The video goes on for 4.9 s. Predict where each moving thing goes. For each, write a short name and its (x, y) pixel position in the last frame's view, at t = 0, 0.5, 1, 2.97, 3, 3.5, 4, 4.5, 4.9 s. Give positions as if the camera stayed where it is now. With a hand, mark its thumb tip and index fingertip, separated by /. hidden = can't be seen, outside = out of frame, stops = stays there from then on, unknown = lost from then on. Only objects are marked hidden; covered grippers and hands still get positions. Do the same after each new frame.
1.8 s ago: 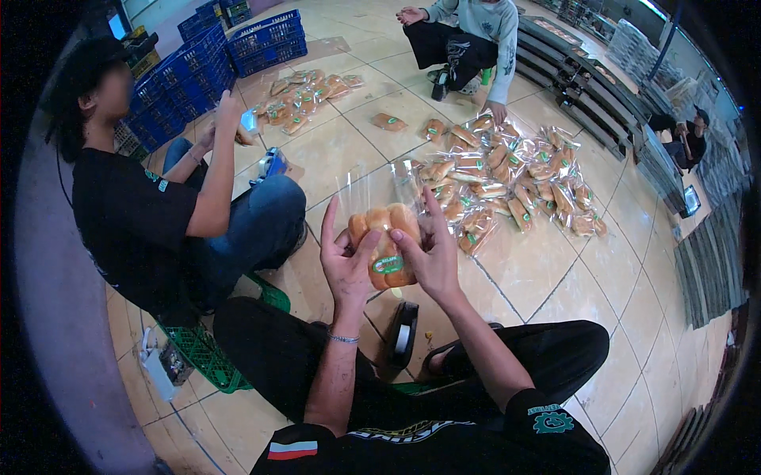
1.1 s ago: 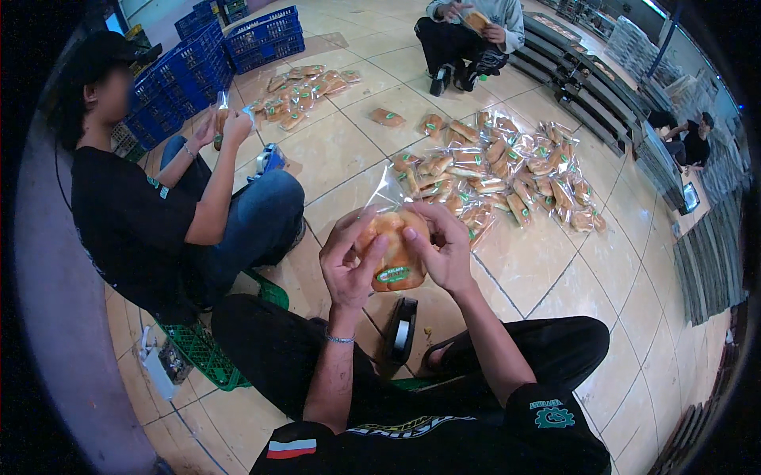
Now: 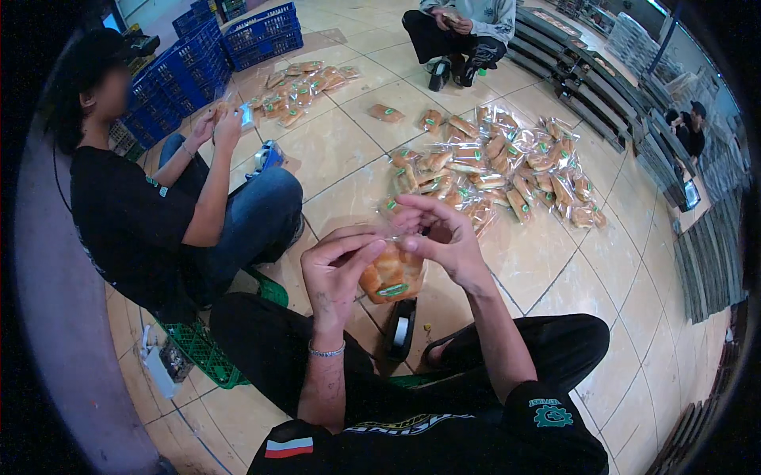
clear bag of bread rolls with green label: (392, 268) (403, 264) (398, 263) (381, 240) (378, 240) (365, 238) (379, 252) (384, 251) (412, 299)
left hand: (377, 241)/(376, 229) (385, 245)/(387, 236) (381, 234)/(376, 232) (385, 240)/(369, 211) (384, 239)/(367, 211) (371, 232)/(354, 207) (386, 245)/(380, 220) (385, 258)/(392, 234) (393, 269)/(388, 217)
right hand: (409, 225)/(403, 215) (405, 239)/(407, 233) (404, 239)/(406, 232) (417, 296)/(424, 302) (413, 306)/(417, 314) (414, 278)/(415, 279) (405, 228)/(404, 211) (400, 232)/(396, 224) (417, 285)/(418, 281)

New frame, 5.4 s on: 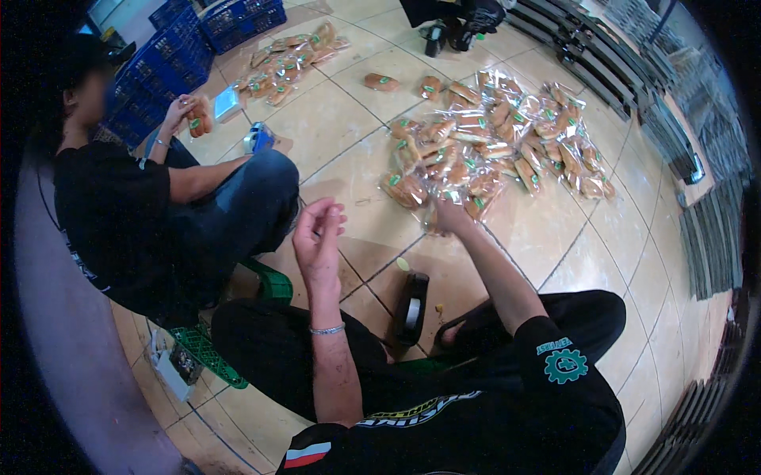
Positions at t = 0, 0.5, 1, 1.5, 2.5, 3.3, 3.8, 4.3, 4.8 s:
clear bag of bread rolls with green label: (438, 214) (410, 201) (386, 226) (430, 230) (401, 256) (406, 241) (383, 234) (396, 255) (404, 269)
left hand: (333, 205)/(331, 197) (398, 225)/(386, 206) (391, 224)/(382, 197) (397, 230)/(376, 188) (433, 238)/(413, 212) (428, 237)/(412, 193) (371, 210)/(346, 181) (375, 219)/(373, 204) (364, 225)/(361, 214)
right hand: (433, 221)/(431, 192) (426, 185)/(423, 182) (411, 213)/(397, 167) (438, 212)/(441, 205) (439, 214)/(441, 203) (433, 195)/(433, 151) (394, 213)/(409, 169) (398, 218)/(392, 203) (394, 222)/(381, 213)

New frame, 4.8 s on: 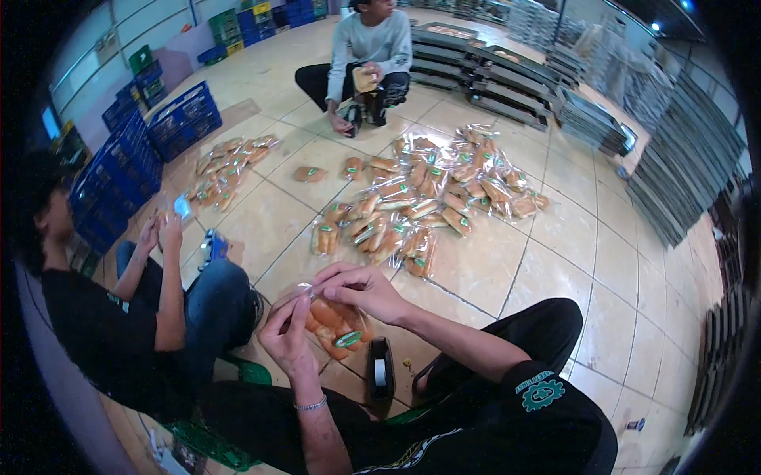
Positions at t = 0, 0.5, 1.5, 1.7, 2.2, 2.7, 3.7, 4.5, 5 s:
clear bag of bread rolls with green label: (335, 324) (341, 329) (340, 306) (339, 310) (355, 329) (350, 321) (316, 309) (321, 312) (323, 307)
left hand: (307, 298)/(302, 290) (309, 303)/(303, 299) (328, 303)/(318, 291) (326, 302)/(316, 295) (322, 302)/(326, 305) (319, 296)/(319, 290) (313, 297)/(293, 279) (323, 300)/(307, 280) (332, 310)/(318, 286)
right hand: (328, 291)/(317, 286) (327, 286)/(326, 279) (340, 294)/(336, 285) (341, 297)/(339, 284) (342, 297)/(349, 294) (343, 312)/(333, 291) (382, 356)/(380, 349) (338, 282)/(336, 267) (329, 276)/(329, 280)

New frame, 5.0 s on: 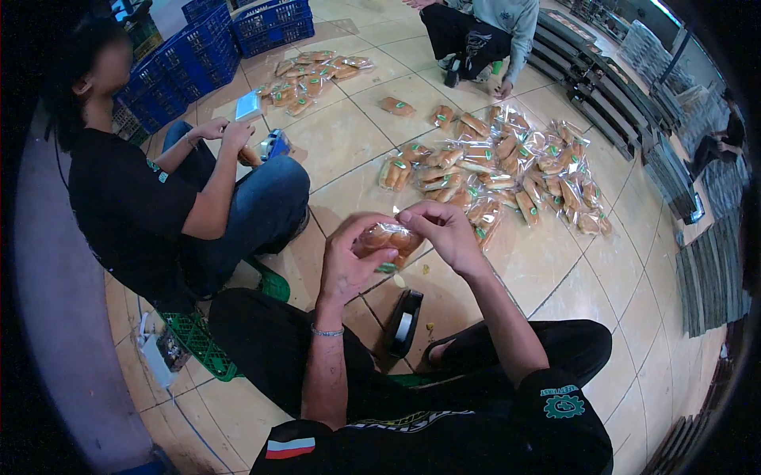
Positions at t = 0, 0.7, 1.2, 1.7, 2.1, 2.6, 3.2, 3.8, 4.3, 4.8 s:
clear bag of bread rolls with green label: (386, 243) (404, 266) (393, 235) (398, 234) (468, 271) hidden hidden hidden hidden hidden
clear bag of bread rolls with green label: (485, 220) (485, 220) (485, 220) (485, 220) (485, 220) (485, 220) (485, 220) (454, 199) (488, 277) (476, 265)
left hand: (395, 251)/(391, 220) (409, 269)/(391, 221) (391, 232)/(375, 211) (388, 226)/(384, 212) (336, 204)/(334, 198) (387, 213)/(389, 211) (400, 233)/(398, 232) (443, 223)/(446, 223) (500, 287)/(491, 252) (428, 240)/(409, 215)
right hand: (405, 214)/(401, 218) (411, 251)/(413, 237) (418, 209)/(420, 203) (435, 189)/(425, 211) (453, 251)/(443, 249) (463, 224)/(464, 227) (480, 233)/(481, 219) (498, 209)/(476, 197) (514, 266)/(500, 238) (486, 252)/(490, 246)

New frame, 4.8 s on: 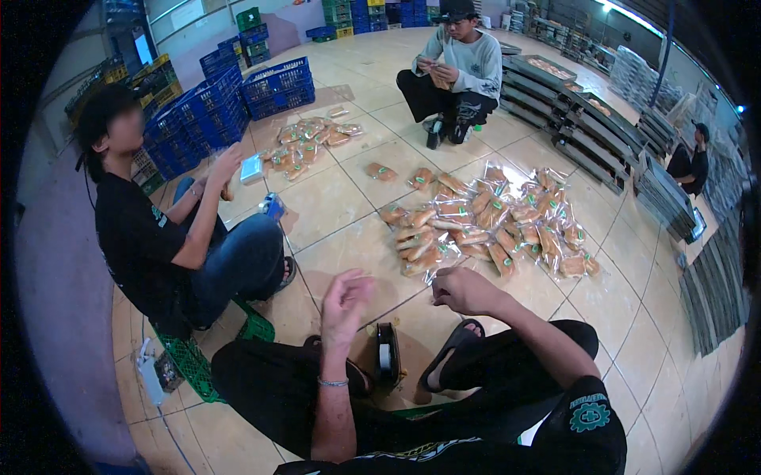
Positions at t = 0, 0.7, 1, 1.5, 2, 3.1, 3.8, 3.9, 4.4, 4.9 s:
clear bag of bread rolls with green label: (410, 309) (396, 298) (389, 295) (398, 304) (400, 300) (391, 295) (402, 304) (398, 306) (396, 312) (397, 312)
left hand: (371, 286)/(359, 265) (405, 285)/(378, 250) (391, 281)/(366, 249) (408, 292)/(370, 247) (405, 292)/(392, 260) (374, 280)/(366, 257) (376, 284)/(373, 268) (375, 285)/(372, 269) (374, 285)/(373, 277) (374, 282)/(376, 275)
right hand: (435, 299)/(440, 293) (408, 256)/(418, 241) (403, 253)/(409, 234) (415, 283)/(409, 254) (416, 273)/(424, 261) (391, 271)/(390, 238) (397, 272)/(388, 258) (397, 274)/(388, 260) (402, 263)/(392, 247) (391, 278)/(393, 270)

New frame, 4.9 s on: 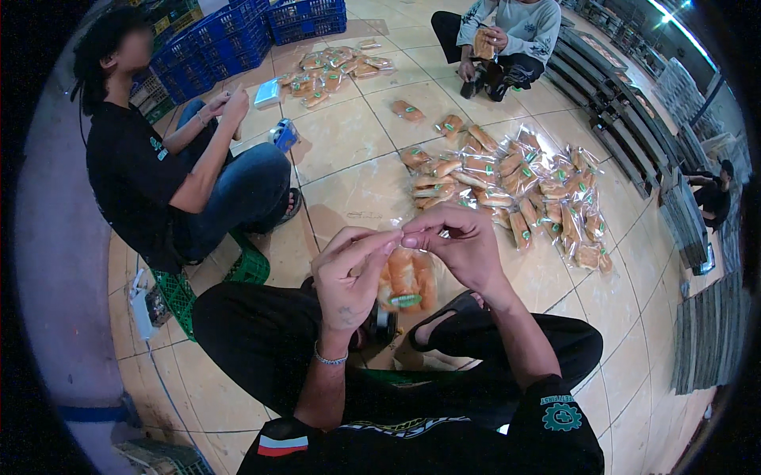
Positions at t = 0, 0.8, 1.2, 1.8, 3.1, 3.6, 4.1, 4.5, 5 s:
clear bag of bread rolls with green label: (405, 277) (404, 261) (402, 265) (402, 273) (329, 241) (333, 237) (368, 259) (365, 242) (397, 304)
left hand: (387, 243)/(390, 234) (393, 254)/(387, 239) (384, 254)/(381, 248) (383, 244)/(385, 250) (315, 230)/(301, 216) (322, 226)/(307, 213) (372, 248)/(368, 222) (357, 245)/(360, 224) (380, 266)/(360, 211)
right hand: (408, 241)/(411, 231) (411, 246)/(408, 235) (419, 246)/(414, 237) (410, 245)/(420, 248) (389, 296)/(392, 289) (388, 250)/(390, 248) (376, 228)/(375, 208) (380, 225)/(377, 222) (405, 277)/(406, 271)

